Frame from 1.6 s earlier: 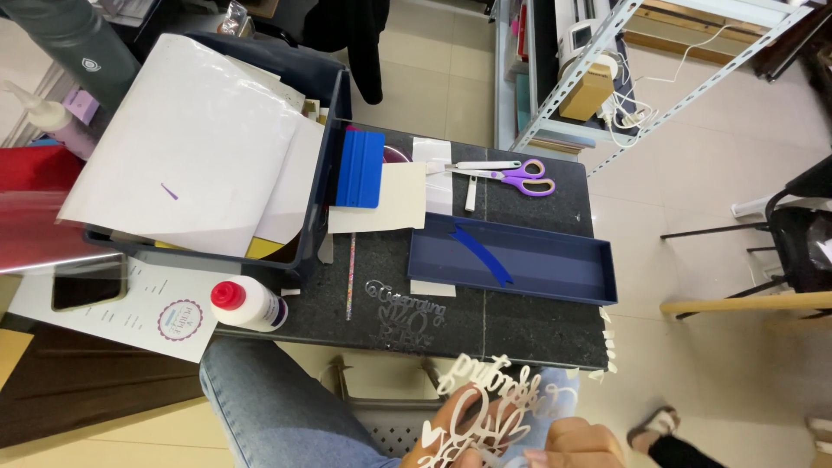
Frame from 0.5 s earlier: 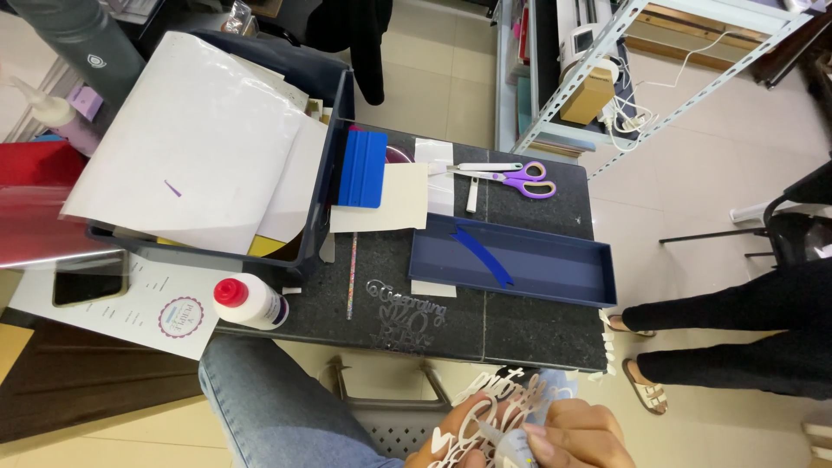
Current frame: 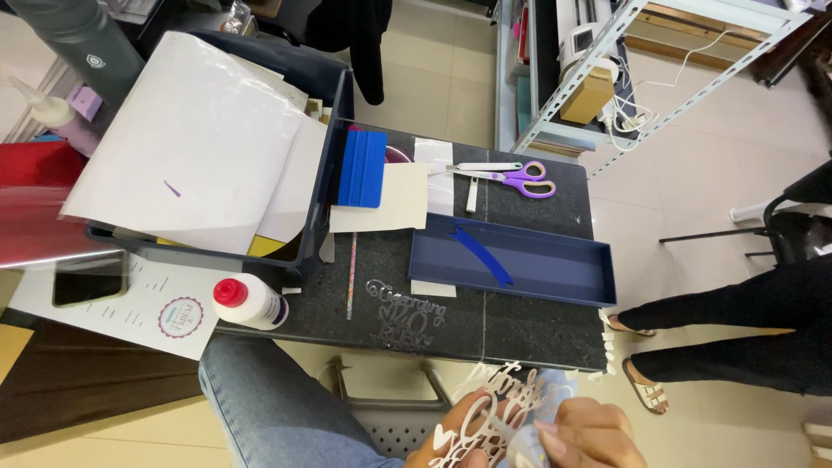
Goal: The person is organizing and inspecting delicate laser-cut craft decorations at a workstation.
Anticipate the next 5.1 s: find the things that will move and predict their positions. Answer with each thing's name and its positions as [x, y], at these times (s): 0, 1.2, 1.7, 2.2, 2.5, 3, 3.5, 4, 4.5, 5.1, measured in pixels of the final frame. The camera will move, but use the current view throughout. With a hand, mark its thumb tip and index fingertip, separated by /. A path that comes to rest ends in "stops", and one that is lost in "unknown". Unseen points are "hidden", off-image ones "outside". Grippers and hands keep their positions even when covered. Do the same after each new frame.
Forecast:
red and white lettering cutout: [489, 419] [490, 408] [490, 406] [481, 399] [470, 371] [482, 368] [485, 375] [489, 377] stops
small glue tube with binder clip: [523, 448] [507, 456] [503, 462] [509, 457] [563, 459] [557, 457] [515, 448] [520, 441] [531, 453] [537, 447]
left hand: [477, 446]/[484, 394] [476, 443]/[471, 379] [471, 440]/[470, 378] [472, 430]/[468, 368] [461, 403]/[444, 355] [453, 416]/[464, 369] [463, 430]/[472, 380] [465, 435]/[478, 381] stops
right hand: [524, 438]/[545, 426] [513, 453]/[524, 434] [491, 467]/[512, 456] [499, 451]/[523, 434] [576, 460]/[573, 447] [544, 456]/[568, 447] [501, 451]/[523, 419] [501, 444]/[528, 411] [511, 456]/[536, 429] [514, 448]/[544, 418]

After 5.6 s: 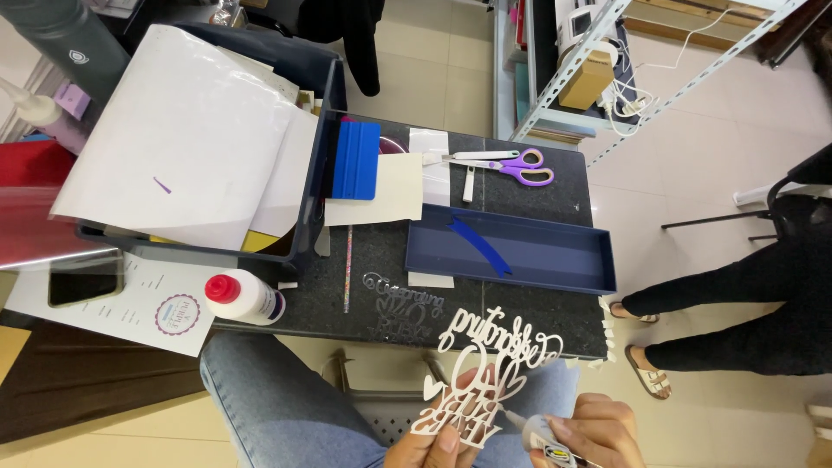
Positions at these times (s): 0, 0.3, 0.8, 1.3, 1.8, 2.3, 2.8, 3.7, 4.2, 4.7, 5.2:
small glue tube with binder clip: [545, 441] [533, 448] [522, 452] [526, 448] [515, 455] [499, 461] [511, 462] [494, 462] [486, 455] [483, 449] [492, 447]
left hand: [456, 433]/[471, 379] [457, 429]/[469, 378] [454, 431]/[467, 379] [453, 430]/[464, 381] [453, 431]/[466, 379] [448, 425]/[461, 377] [441, 427]/[452, 376] [447, 426]/[458, 378] [428, 421]/[459, 373] [432, 418]/[451, 364] [443, 415]/[457, 360]
right hand: [526, 444]/[555, 417] [515, 451]/[543, 428] [525, 440]/[537, 441] [511, 451]/[535, 426] [519, 440]/[528, 442] [510, 446]/[517, 454] [529, 461]/[526, 453] [499, 452]/[509, 456] [495, 440]/[505, 443] [482, 438]/[498, 428] [492, 439]/[509, 427]

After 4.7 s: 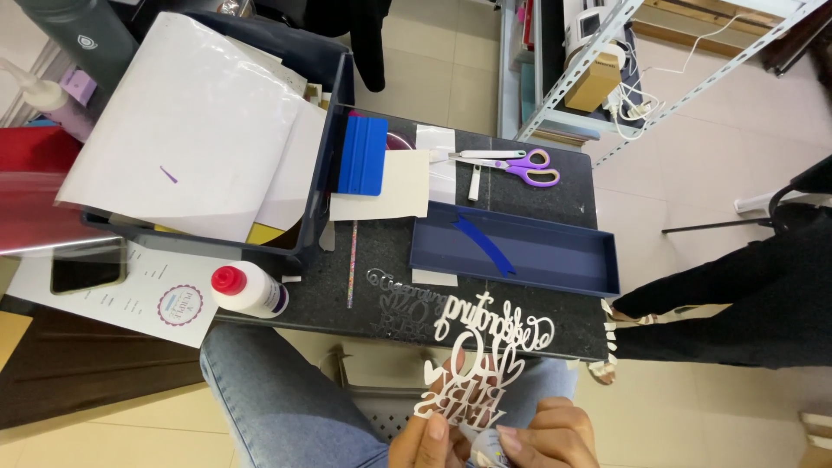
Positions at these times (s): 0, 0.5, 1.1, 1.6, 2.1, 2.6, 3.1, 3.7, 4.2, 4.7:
red and white lettering cutout: [482, 360] [487, 360] [493, 366] [492, 365] [494, 360] [493, 361] [496, 365] [500, 367] [453, 366] [283, 382]
small glue tube with binder clip: [489, 448] [498, 447] [503, 441] [496, 445] [477, 437] [482, 441] [484, 428] [505, 422] [553, 367] [367, 269]
left hand: [439, 416]/[458, 362] [450, 414]/[464, 359] [454, 411]/[475, 366] [449, 398]/[476, 364] [441, 420]/[483, 368] [455, 417]/[479, 365] [450, 432]/[472, 373] [464, 428]/[465, 377] [417, 399]/[441, 372] [231, 420]/[261, 381]
right hand: [488, 437]/[505, 428] [498, 438]/[516, 428] [485, 443]/[512, 412] [477, 450]/[506, 417] [480, 446]/[484, 416] [488, 427]/[492, 410] [473, 438]/[499, 404] [493, 426]/[514, 396] [539, 373]/[550, 369] [364, 266]/[384, 250]

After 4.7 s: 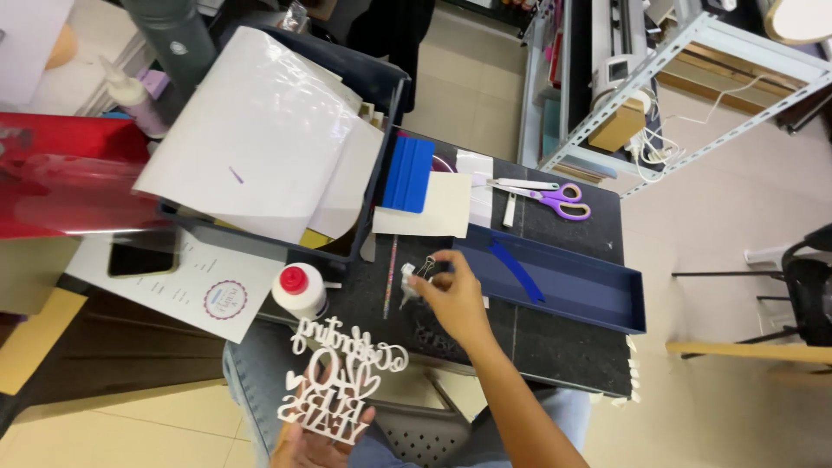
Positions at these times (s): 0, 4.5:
small glue tube with binder clip: [413, 279] [411, 255]
right hand: [412, 277]/[429, 263] [385, 289]/[374, 286]

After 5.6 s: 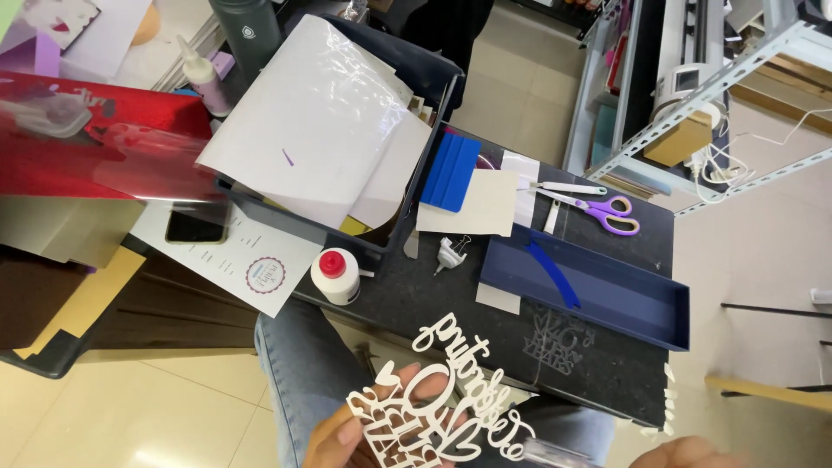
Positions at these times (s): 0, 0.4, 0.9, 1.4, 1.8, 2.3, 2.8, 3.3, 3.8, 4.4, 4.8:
red and white lettering cutout: [433, 403] [432, 396] [440, 388] [415, 382] [337, 359] [461, 380] [541, 400] [533, 396] [571, 389] [685, 456] [600, 407]
clear glitter pen tool: [538, 348] [614, 394] [582, 445] [539, 428] [458, 321] [434, 303] stops
left hand: [361, 412]/[412, 374] [359, 401]/[409, 364] [369, 393]/[408, 358] [348, 381]/[382, 349] [283, 359]/[315, 334] [427, 437]/[450, 410] [492, 452]/[542, 449] [505, 459]/[550, 438] [493, 450]/[529, 443] [550, 387]/[558, 347] [534, 388]/[555, 361]

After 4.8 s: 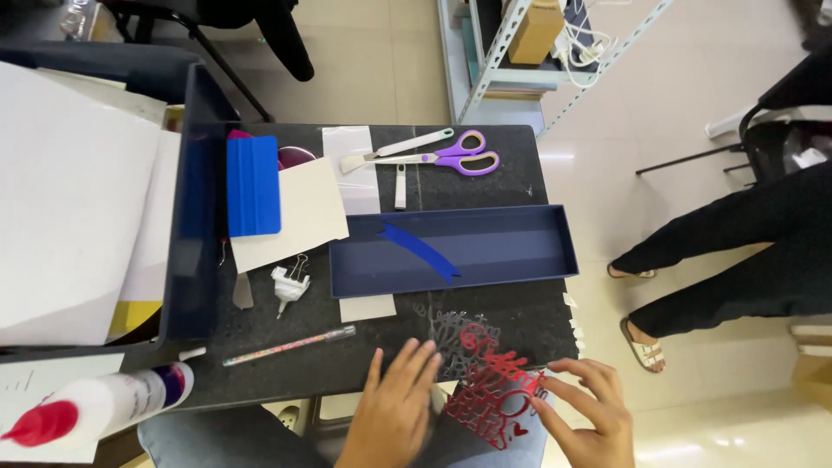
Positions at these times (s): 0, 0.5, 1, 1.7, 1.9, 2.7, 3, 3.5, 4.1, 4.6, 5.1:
red and white lettering cutout: [497, 387] [470, 350] [469, 349] [504, 387] [496, 442] outside [528, 425] [558, 397] [578, 440] [575, 459] [537, 451]
clear gray lettering cutout: [460, 338] [461, 365] [467, 358] [493, 359] [500, 355] [486, 333] stops
left hand: [425, 396]/[438, 357] [439, 421]/[444, 364] [456, 398]/[434, 343] [481, 348]/[486, 367] [471, 331]/[483, 343] [458, 308]/[446, 291] [455, 305]/[447, 290] [528, 405]/[542, 388] [595, 429]/[593, 418] [595, 461]/[594, 452] [514, 405]/[518, 401]
right hand: [531, 400]/[538, 384] [497, 361]/[498, 351] [514, 363]/[512, 358] [552, 418]/[549, 415] outside outside outside/[592, 461] [610, 439]/[607, 424] [607, 464]/[605, 455] outside/[629, 427] outside

